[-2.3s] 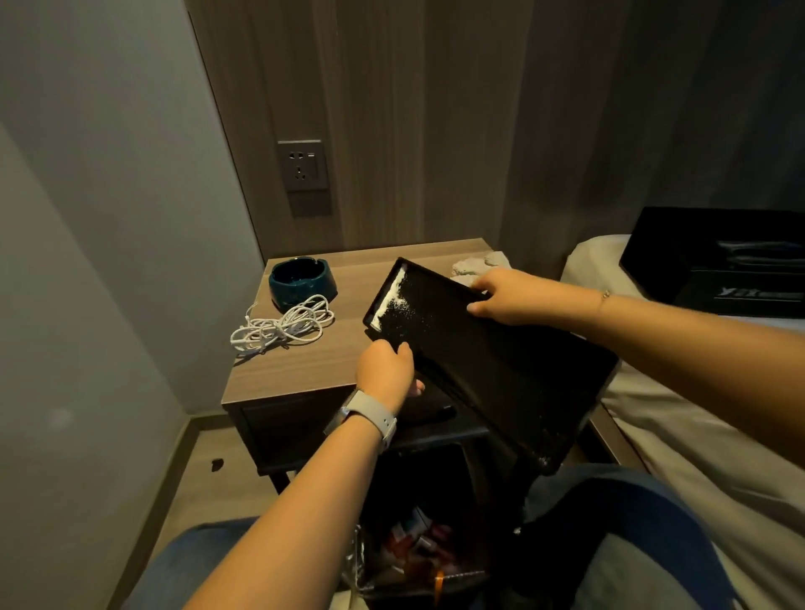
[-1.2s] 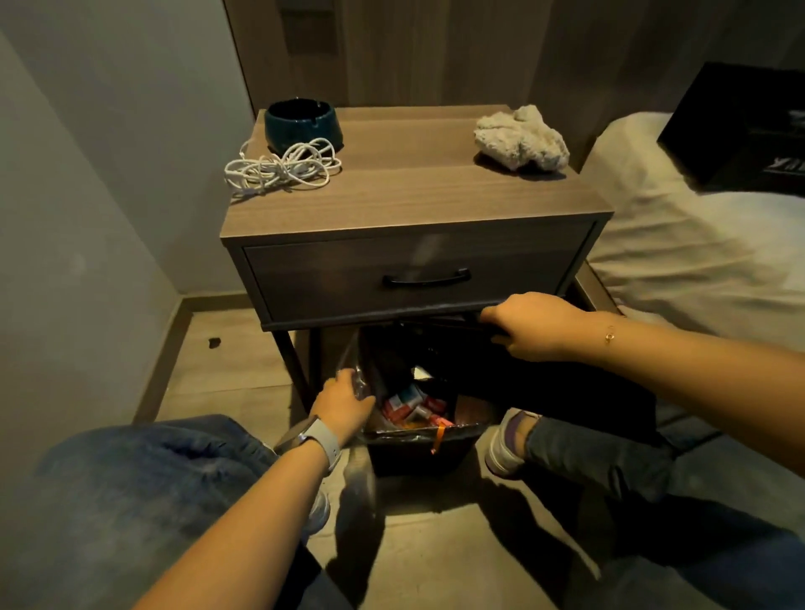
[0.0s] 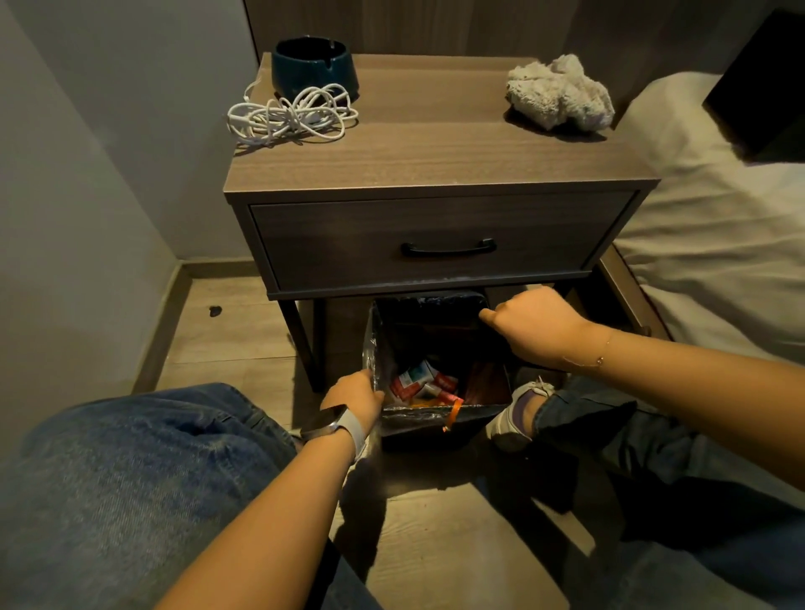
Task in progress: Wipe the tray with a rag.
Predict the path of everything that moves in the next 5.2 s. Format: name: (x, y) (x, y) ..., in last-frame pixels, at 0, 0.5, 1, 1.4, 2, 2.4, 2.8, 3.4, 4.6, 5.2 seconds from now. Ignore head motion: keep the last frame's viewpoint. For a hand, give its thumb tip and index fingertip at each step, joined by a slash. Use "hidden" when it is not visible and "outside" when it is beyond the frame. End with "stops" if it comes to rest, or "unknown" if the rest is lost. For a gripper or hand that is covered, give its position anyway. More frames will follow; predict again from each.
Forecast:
black rectangular tray: (541, 358) (554, 227) (480, 55) (461, 88) (456, 100) (459, 73) (461, 66) (473, 75) (482, 104) (479, 96)
off-white rag: (560, 94) (560, 94) (560, 94) (543, 97) (435, 54) (455, 143) (452, 154) (500, 69) (488, 23) (458, 156)
left hand: (380, 390)/(375, 382) (451, 235)/(440, 217) (405, 74)/(406, 90) (414, 83)/(412, 105) (409, 93)/(424, 95) (413, 92)/(428, 87) (414, 84)/(431, 79) (425, 99)/(436, 77) (434, 107)/(446, 87) (435, 96)/(444, 100)
right hand: (507, 315)/(479, 302) (508, 196)/(489, 182) outside (518, 104)/(523, 86) (450, 62)/(448, 58) (471, 131)/(454, 144) (489, 158)/(481, 169) (503, 63)/(505, 83) (476, 17)/(478, 40) (474, 166)/(448, 175)

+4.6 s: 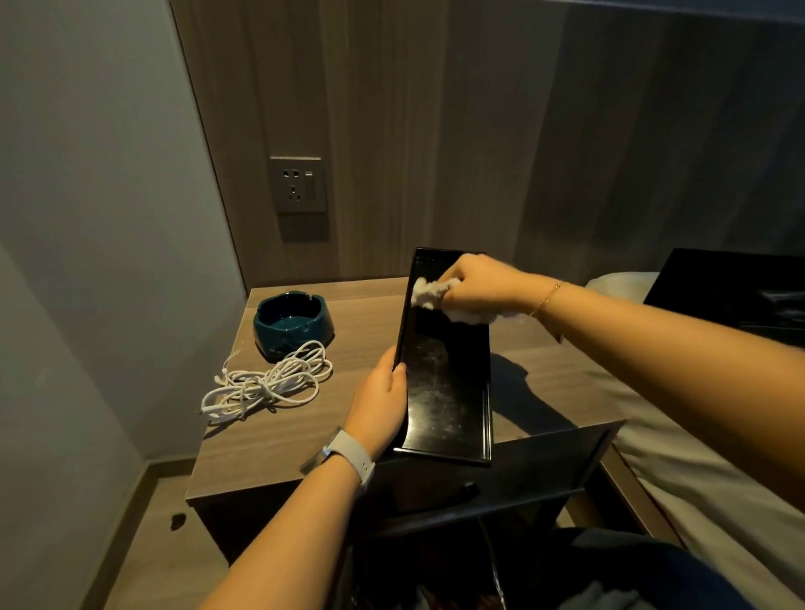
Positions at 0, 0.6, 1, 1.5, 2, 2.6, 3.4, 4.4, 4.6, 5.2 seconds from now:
black rectangular tray: (447, 356) (443, 349) (438, 346) (454, 312) (456, 340) (501, 335) (498, 330) (432, 351) (402, 376) (386, 395)
off-white rag: (443, 298) (428, 425) (420, 401) (459, 362) (455, 442) (469, 465) (539, 444) (512, 380) (474, 412) (450, 477)
left hand: (402, 364)/(412, 340) (403, 357)/(412, 347) (397, 357)/(412, 349) (401, 330)/(397, 286) (402, 367)/(403, 312) (431, 381)/(431, 323) (423, 386)/(420, 331) (317, 177)/(334, 224) (325, 156)/(306, 217) (325, 320)/(300, 300)
right hand: (432, 297)/(436, 309) (445, 442)/(421, 447) (432, 424)/(416, 430) (479, 363)/(453, 363) (472, 444)/(448, 440) (481, 475)/(447, 448) (507, 414)/(499, 395) (481, 383)/(508, 377) (469, 446)/(496, 425) (441, 521)/(443, 471)

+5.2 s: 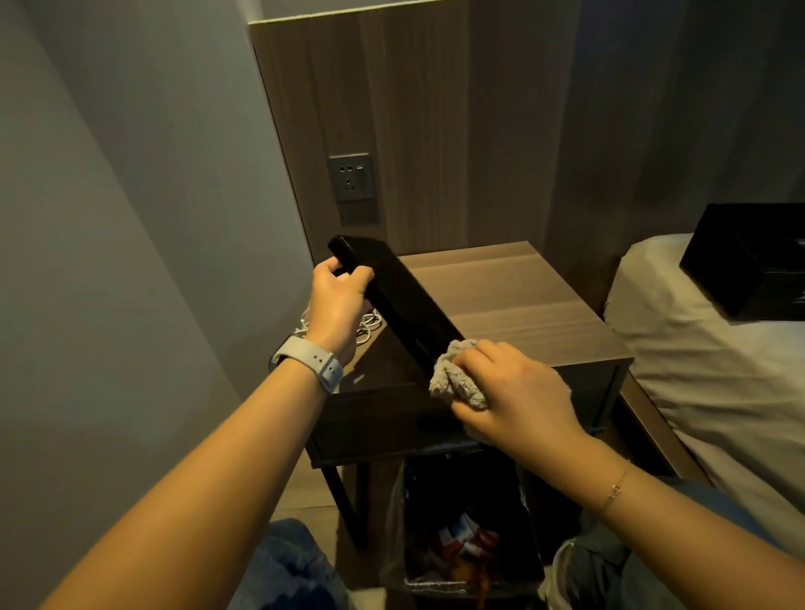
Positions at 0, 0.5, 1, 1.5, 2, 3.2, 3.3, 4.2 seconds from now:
black rectangular tray: (413, 321) (462, 364) (483, 384) (482, 393) (481, 402) (464, 359) (460, 361) (459, 335)
off-white rag: (458, 376) (478, 274) (433, 282) (452, 285) (465, 357) (474, 294) (470, 305) (452, 368)
left hand: (369, 270)/(352, 258) (401, 283)/(398, 281) (399, 293)/(410, 294) (418, 299)/(427, 309) (413, 301)/(428, 311) (419, 307)/(421, 326) (415, 309)/(419, 328) (415, 309)/(422, 322)
right hand: (450, 403)/(452, 370) (479, 278)/(471, 264) (443, 292)/(424, 278) (460, 288)/(448, 289) (476, 380)/(451, 368) (473, 303)/(477, 294) (469, 310)/(471, 304) (453, 387)/(444, 368)

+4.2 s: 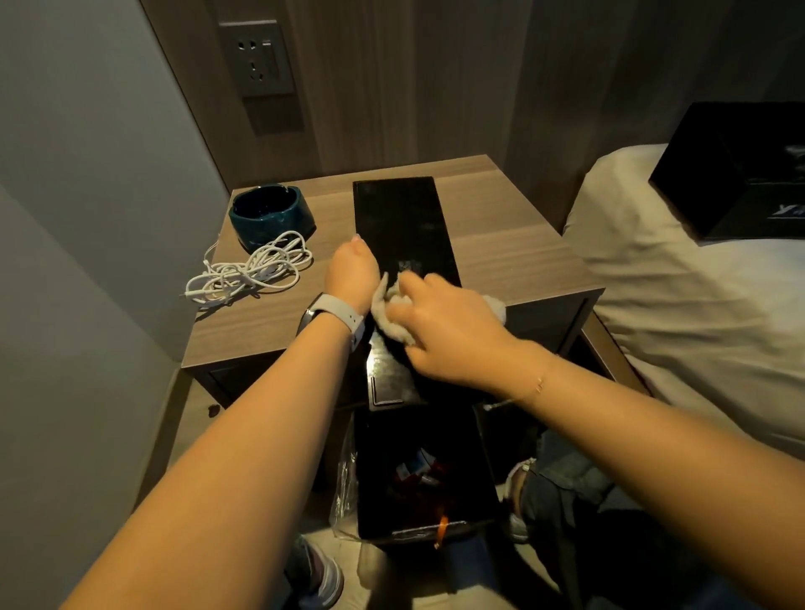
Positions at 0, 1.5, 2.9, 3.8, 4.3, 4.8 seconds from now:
black rectangular tray: (409, 270) (403, 275) (374, 286) (384, 282) (374, 281) (384, 270)
off-white rag: (400, 314) (431, 274) (424, 188) (411, 303) (410, 287) (466, 212)
left hand: (353, 241)/(363, 257) (338, 228)/(352, 256) (337, 189)/(362, 213) (339, 228)/(360, 225) (333, 200)/(341, 233) (335, 211)/(358, 231)
right hand: (401, 338)/(390, 315) (464, 303)/(430, 268) (409, 170)/(403, 194) (413, 305)/(397, 312) (418, 293)/(392, 281) (462, 204)/(443, 201)

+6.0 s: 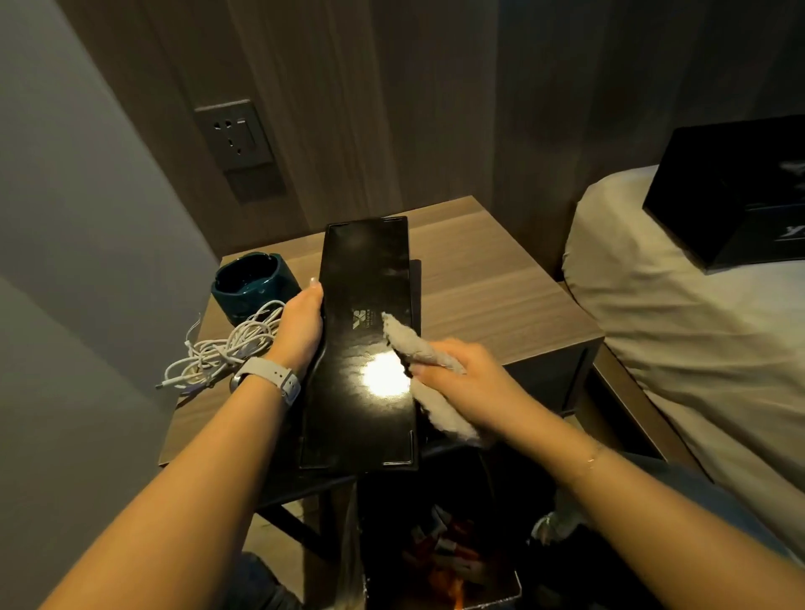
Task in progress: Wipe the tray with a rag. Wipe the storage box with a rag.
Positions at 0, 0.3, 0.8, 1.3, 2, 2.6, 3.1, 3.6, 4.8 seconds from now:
black rectangular tray: (365, 337) (369, 338) (370, 329) (371, 303) (417, 260) (422, 264) (416, 230) (391, 235) (391, 235)
off-white rag: (425, 375) (449, 265) (438, 402) (502, 380) (525, 303) (516, 314) (468, 304) (333, 329) (337, 323)
left hand: (321, 277)/(348, 293) (321, 280)/(343, 293) (317, 280)/(339, 291) (311, 235)/(333, 252) (482, 235)/(478, 227) (419, 284)/(424, 268) (383, 256)/(386, 249) (257, 293)/(263, 269) (753, 230)/(741, 212)
right hand: (415, 367)/(400, 361) (435, 243)/(426, 244) (435, 394)/(420, 421) (494, 362)/(477, 356) (538, 279)/(539, 259) (517, 298)/(524, 291) (471, 284)/(461, 269) (291, 320)/(287, 301) outside

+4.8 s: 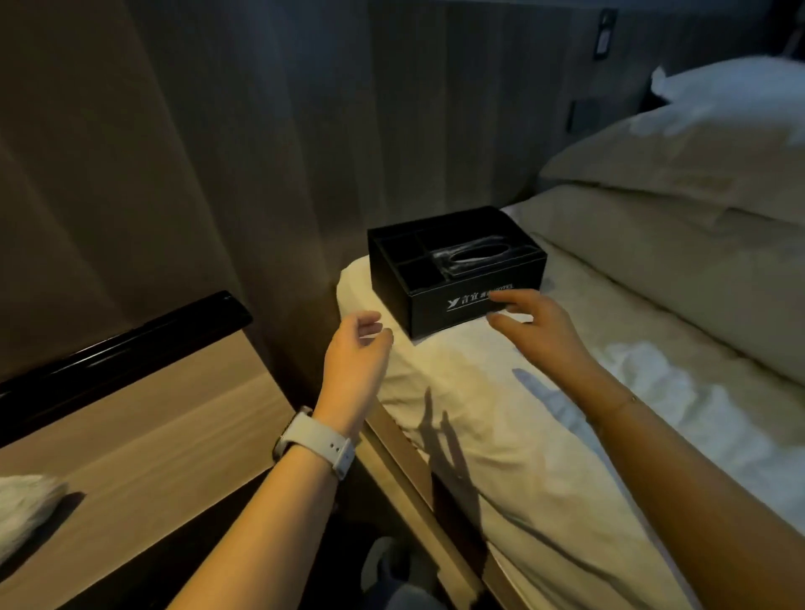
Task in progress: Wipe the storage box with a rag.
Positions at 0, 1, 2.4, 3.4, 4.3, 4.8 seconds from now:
off-white rag: (23, 509) (23, 509) (23, 509) (1, 511) (237, 472) (183, 508)
black hotel storage box: (455, 268) (412, 299) (184, 399) (184, 399) (149, 413) outside
left hand: (387, 325)/(382, 308) (354, 317)/(337, 304) outside outside outside/(10, 440) outside
right hand: (489, 314)/(488, 292) (492, 258)/(498, 260) (121, 564)/(110, 518) outside (186, 471)/(185, 469) (82, 526)/(71, 519)

